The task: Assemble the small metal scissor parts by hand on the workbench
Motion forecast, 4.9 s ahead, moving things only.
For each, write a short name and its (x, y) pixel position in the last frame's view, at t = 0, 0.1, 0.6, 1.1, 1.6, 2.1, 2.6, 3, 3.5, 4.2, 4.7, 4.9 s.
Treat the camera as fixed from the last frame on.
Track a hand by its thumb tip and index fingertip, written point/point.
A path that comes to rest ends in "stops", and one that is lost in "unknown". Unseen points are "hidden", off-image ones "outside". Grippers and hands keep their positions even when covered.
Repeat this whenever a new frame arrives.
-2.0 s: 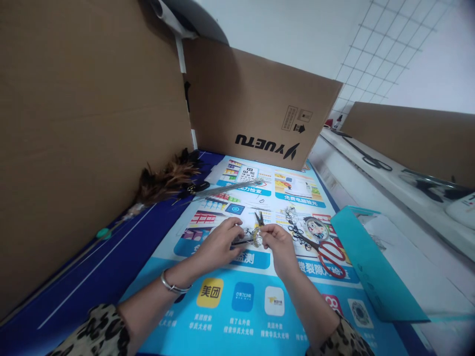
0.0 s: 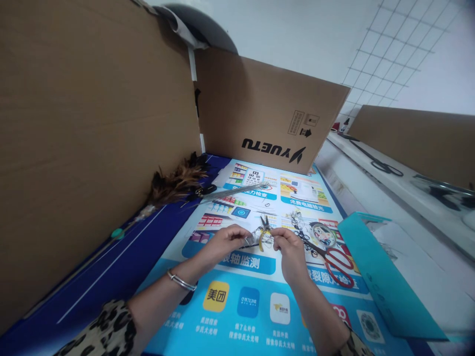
left hand: (247, 240)/(252, 237) (247, 240)/(252, 237) (247, 240)/(248, 239) (247, 243)/(248, 243) (247, 241)/(248, 241) (250, 241)/(248, 241) (249, 240)/(249, 240) (251, 243)/(250, 243) (253, 247)/(251, 250) stops
right hand: (277, 237)/(273, 233) (277, 237)/(273, 233) (279, 236)/(274, 232) (280, 236)/(277, 230) (277, 237)/(277, 231) (274, 243)/(267, 239) (262, 247)/(259, 239) (263, 242)/(261, 241) (262, 243)/(261, 245) (265, 242)/(262, 244) (260, 249)/(255, 244) (260, 247)/(255, 244)

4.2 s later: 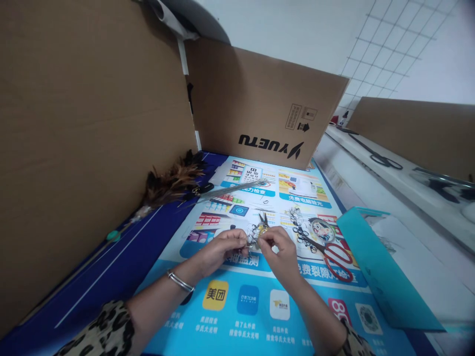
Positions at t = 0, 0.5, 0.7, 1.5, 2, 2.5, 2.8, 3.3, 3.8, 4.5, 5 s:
left hand: (247, 241)/(246, 246) (244, 240)/(245, 244) (246, 243)/(248, 246) (249, 250)/(249, 251) (250, 250)/(249, 250) (246, 248)/(248, 250) (242, 248)/(248, 248) (245, 245)/(246, 245) (238, 238)/(243, 237) (244, 238)/(247, 238) (247, 239)/(250, 240)

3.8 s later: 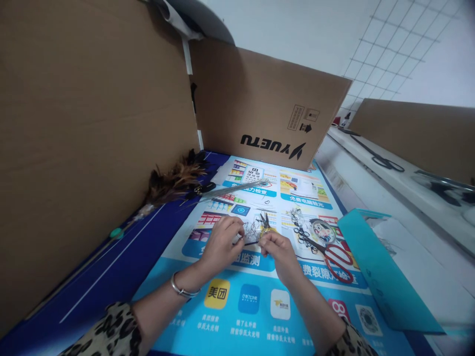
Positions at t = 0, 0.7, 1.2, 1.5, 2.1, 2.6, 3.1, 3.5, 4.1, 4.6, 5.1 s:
left hand: (240, 238)/(245, 236) (246, 238)/(248, 238) (249, 239)/(252, 240) (250, 239)/(252, 242) (246, 242)/(253, 236) (250, 244)/(255, 245) (247, 234)/(250, 235) (247, 234)/(249, 233) (250, 241)/(255, 240) (250, 245)/(257, 244) (250, 245)/(256, 246)
right hand: (264, 241)/(263, 247) (268, 236)/(266, 242) (268, 237)/(265, 242) (268, 237)/(265, 242) (265, 240)/(264, 245) (261, 243)/(262, 248) (262, 241)/(259, 241) (265, 238)/(263, 237) (259, 245)/(257, 238) (258, 247)/(255, 240) (257, 249)/(255, 240)

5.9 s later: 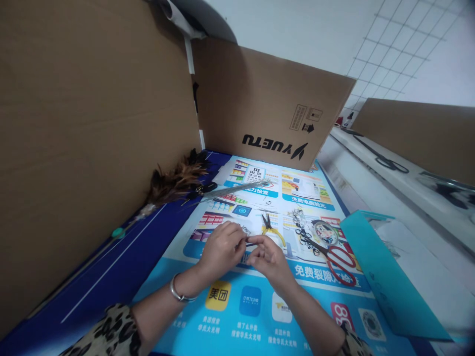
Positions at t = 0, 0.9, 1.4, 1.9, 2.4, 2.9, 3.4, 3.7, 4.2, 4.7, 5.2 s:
bunch of small silver metal clips on a black loop: (247, 239) (251, 242) (253, 243) (252, 248) (254, 250) stops
small black ring: hidden hidden (296, 227) (254, 250) (255, 245) hidden hidden hidden hidden hidden (255, 244)
left hand: (242, 239)/(248, 240) (245, 242)/(250, 244) (246, 242)/(252, 243) (248, 246)/(255, 248) (250, 246)/(255, 247) (250, 246)/(257, 247) (250, 248)/(259, 247) (250, 249)/(260, 248) (249, 250)/(258, 250) (248, 250)/(257, 251) (250, 247)/(259, 246)
right hand: (251, 259)/(251, 242) (302, 235)/(300, 234) (295, 228)/(295, 230) (255, 254)/(255, 256) (259, 249)/(255, 249) (258, 251)/(255, 251) (259, 251)/(257, 253) (259, 251)/(257, 254) (258, 253)/(257, 255) (258, 254)/(256, 258) (259, 250)/(258, 252)

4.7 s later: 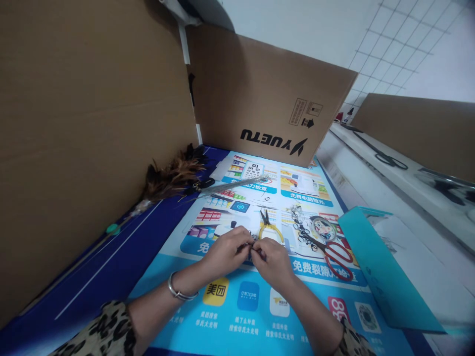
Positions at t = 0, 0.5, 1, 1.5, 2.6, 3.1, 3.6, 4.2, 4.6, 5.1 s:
left hand: (246, 246)/(256, 247) (248, 243)/(258, 242) (249, 240)/(255, 243) (249, 241)/(255, 240) (248, 243)/(253, 243) (246, 245)/(249, 247) (245, 239)/(248, 241) stops
right hand: (256, 250)/(255, 253) (258, 246)/(256, 248) (257, 246)/(253, 246) (258, 244)/(254, 244) (258, 246)/(253, 246) (259, 247)/(256, 247) (261, 244)/(260, 246) (260, 238)/(261, 242) (260, 232)/(261, 235) (264, 234)/(269, 232)

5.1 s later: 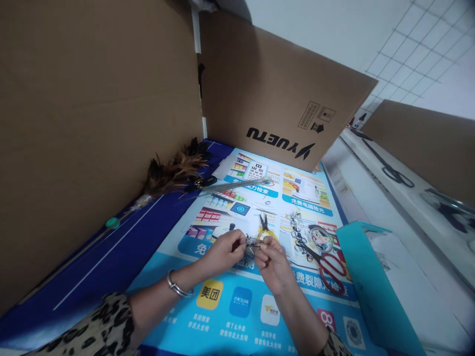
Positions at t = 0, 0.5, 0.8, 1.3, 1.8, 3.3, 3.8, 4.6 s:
bunch of small silver metal clips on a black loop: (249, 251) (250, 256) (248, 260) (248, 259) (251, 262) (248, 269) (244, 276) (235, 286)
left hand: (240, 247)/(244, 249) (243, 249)/(247, 252) (244, 252)/(244, 254) (249, 248)/(246, 253) (252, 250)/(252, 249) (253, 249)/(250, 252) (254, 255)/(250, 256) (251, 260)/(246, 263)
right hand: (262, 246)/(266, 244) (268, 254)/(270, 252) (252, 254)/(252, 254) (257, 256)/(252, 253) (257, 253)/(257, 255) (261, 250)/(261, 244) (263, 254)/(265, 246) (256, 260)/(251, 255)

